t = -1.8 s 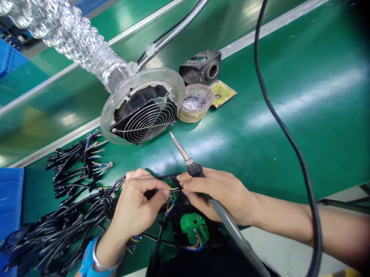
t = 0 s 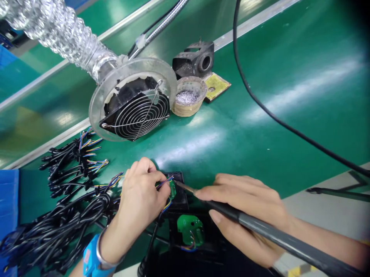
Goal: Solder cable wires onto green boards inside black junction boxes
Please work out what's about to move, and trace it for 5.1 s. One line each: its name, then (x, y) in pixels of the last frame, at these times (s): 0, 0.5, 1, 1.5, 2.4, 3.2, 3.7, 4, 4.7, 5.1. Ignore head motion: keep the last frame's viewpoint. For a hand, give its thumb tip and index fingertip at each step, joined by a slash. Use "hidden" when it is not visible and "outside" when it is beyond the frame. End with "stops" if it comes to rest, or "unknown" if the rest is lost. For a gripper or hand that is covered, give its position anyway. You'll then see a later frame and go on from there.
soldering iron: (246, 221) (237, 217) (259, 212) (211, 200) (232, 189) (250, 187) (239, 162) (203, 188) (232, 184) (230, 191)
black junction box with green board: (172, 191) (172, 191) (172, 191) (167, 180) (165, 175) stops
black junction box with green board: (191, 231) (191, 231) (191, 231) (189, 215) (186, 206) stops
short black cable with colored wires: (154, 235) (153, 233) (153, 235) (151, 228) (140, 226) stops
left hand: (163, 180)/(165, 184) (163, 179)/(165, 184) (164, 179)/(164, 185) (158, 172)/(160, 176) (157, 168)/(157, 171) (156, 168)/(158, 171) (155, 169)/(157, 173) (156, 169)/(157, 172) stops
right hand: (215, 205)/(198, 198) (212, 206)/(194, 198) (225, 196)/(211, 182) (187, 193)/(179, 177) (205, 184)/(186, 177) (220, 179)/(200, 174) (203, 149)/(196, 141) (181, 176)/(175, 174) (202, 171)/(187, 161) (205, 184)/(187, 180)

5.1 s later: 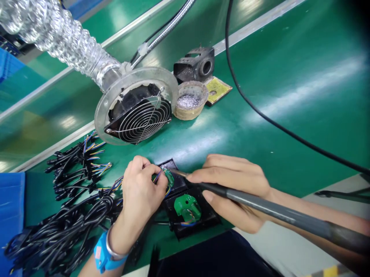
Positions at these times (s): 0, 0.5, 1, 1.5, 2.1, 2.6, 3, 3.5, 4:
soldering iron: (234, 195) (228, 193) (272, 168) (227, 182) (211, 191) (208, 190) (205, 191) (204, 190) (224, 193)
short black cable with colored wires: (142, 230) (142, 230) (143, 230) (143, 229) (144, 228) (146, 227) stops
left hand: (160, 171)/(160, 172) (160, 171)/(160, 173) (158, 171)/(160, 175) (159, 170)/(160, 174) (160, 170)/(160, 173) (161, 174)/(164, 170) (160, 178)/(168, 176) (158, 174)/(162, 168) (160, 174)/(162, 177)
right hand: (208, 188)/(190, 184) (203, 185)/(186, 185) (228, 157)/(213, 149) (195, 169)/(191, 163) (189, 181)/(180, 172) (186, 184)/(178, 172) (184, 183)/(175, 173) (184, 185)/(176, 173) (197, 181)/(186, 174)

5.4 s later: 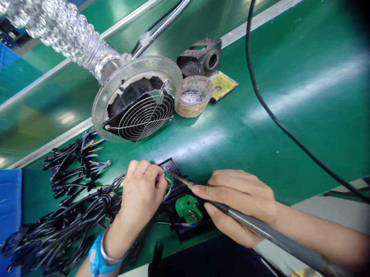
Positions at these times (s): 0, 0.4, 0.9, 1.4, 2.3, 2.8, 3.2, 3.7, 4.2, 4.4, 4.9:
soldering iron: (234, 214) (258, 217) (253, 208) (244, 207) (236, 226) (266, 217) (235, 210) (223, 207) (220, 203) stops
short black cable with colored wires: (146, 228) (146, 229) (149, 226) (149, 225) (149, 226) (149, 228) (147, 231) (142, 239) (140, 266) stops
short black cable with colored wires: hidden hidden hidden hidden hidden hidden hidden hidden (86, 217) (81, 219) (99, 197)
left hand: (160, 172)/(162, 177) (160, 172)/(162, 178) (162, 178)/(168, 177) (162, 176)/(166, 174) (165, 177)/(165, 176) (165, 177)/(164, 177) (164, 177)/(164, 179) (161, 183)/(159, 188) (85, 222)/(89, 202) (68, 239)/(72, 223) (110, 194)/(107, 193)
right hand: (210, 198)/(191, 193) (226, 201)/(209, 193) (224, 197)/(206, 188) (218, 198)/(199, 190) (214, 209)/(197, 201) (230, 198)/(218, 183) (206, 198)/(205, 185) (197, 197)/(194, 185) (196, 199)/(193, 182) stops

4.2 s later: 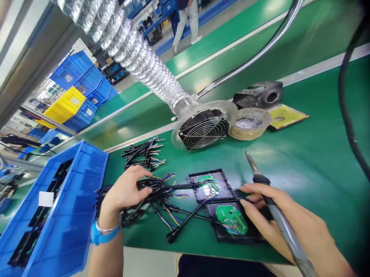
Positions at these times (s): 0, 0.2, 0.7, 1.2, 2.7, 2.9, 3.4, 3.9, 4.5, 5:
soldering iron: (273, 209) (273, 211) (273, 210) (274, 208) (284, 227) (291, 231) (288, 232) (275, 236) (288, 234) (358, 240)
short black cable with colored wires: (151, 185) (145, 187) (158, 178) (205, 191) (217, 201) (227, 202) (219, 194) (214, 197) (213, 194) (216, 200)
left hand: (150, 188)/(154, 176) (138, 194)/(140, 187) (166, 178)/(163, 178) (194, 204)/(198, 198) (238, 191)/(218, 195) (249, 204)/(225, 206) (232, 202)/(227, 184) (217, 201)/(220, 204) (234, 205)/(219, 202) (227, 199)/(223, 208)
right hand: (246, 200)/(244, 187) (245, 200)/(243, 188) (244, 200)/(243, 187) (251, 192)/(247, 181) (253, 205)/(250, 203) (259, 205)/(250, 206) (254, 207)/(248, 206) (252, 213)/(242, 206) (254, 208)/(254, 210) (296, 214)/(284, 194)

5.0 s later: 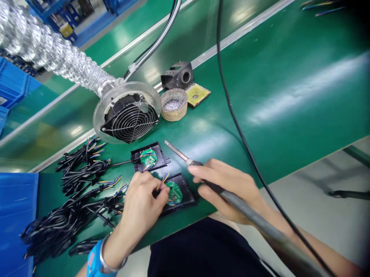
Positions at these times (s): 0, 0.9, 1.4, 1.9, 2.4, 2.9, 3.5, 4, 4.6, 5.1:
soldering iron: (228, 196) (228, 196) (243, 199) (250, 185) (195, 185) (209, 190) (232, 198) (232, 201) (229, 187) (200, 194)
left hand: (165, 186)/(163, 196) (166, 186)/(164, 196) (166, 185)/(164, 196) (166, 186)/(164, 197) (167, 187)/(167, 191) (168, 184)/(168, 191) (168, 183)/(168, 189) (169, 184)/(169, 190) (168, 184)/(169, 191) (167, 186)/(171, 187)
right hand: (201, 186)/(188, 175) (209, 196)/(194, 195) (219, 197)/(205, 193) (227, 179)/(221, 159) (178, 176)/(172, 172) (189, 180)/(176, 172) (210, 197)/(194, 189) (211, 197)/(194, 192) (203, 174)/(196, 160) (183, 186)/(175, 179)

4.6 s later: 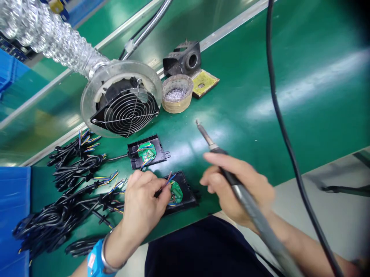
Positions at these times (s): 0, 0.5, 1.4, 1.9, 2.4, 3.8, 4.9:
soldering iron: (240, 192) (203, 197) (258, 232) (255, 233) (284, 262) (224, 215) (208, 213)
left hand: (167, 183)/(168, 190) (166, 185)/(170, 186) (170, 185)/(173, 188) (170, 185)/(172, 189) (169, 185)/(171, 191) (169, 185)/(171, 190) (171, 192)/(175, 193)
right hand: (208, 174)/(201, 159) (184, 186)/(176, 179) (228, 220)/(209, 210) (224, 215)/(205, 208) (242, 230)/(223, 223) (196, 202)/(192, 193) (189, 193)/(177, 189)

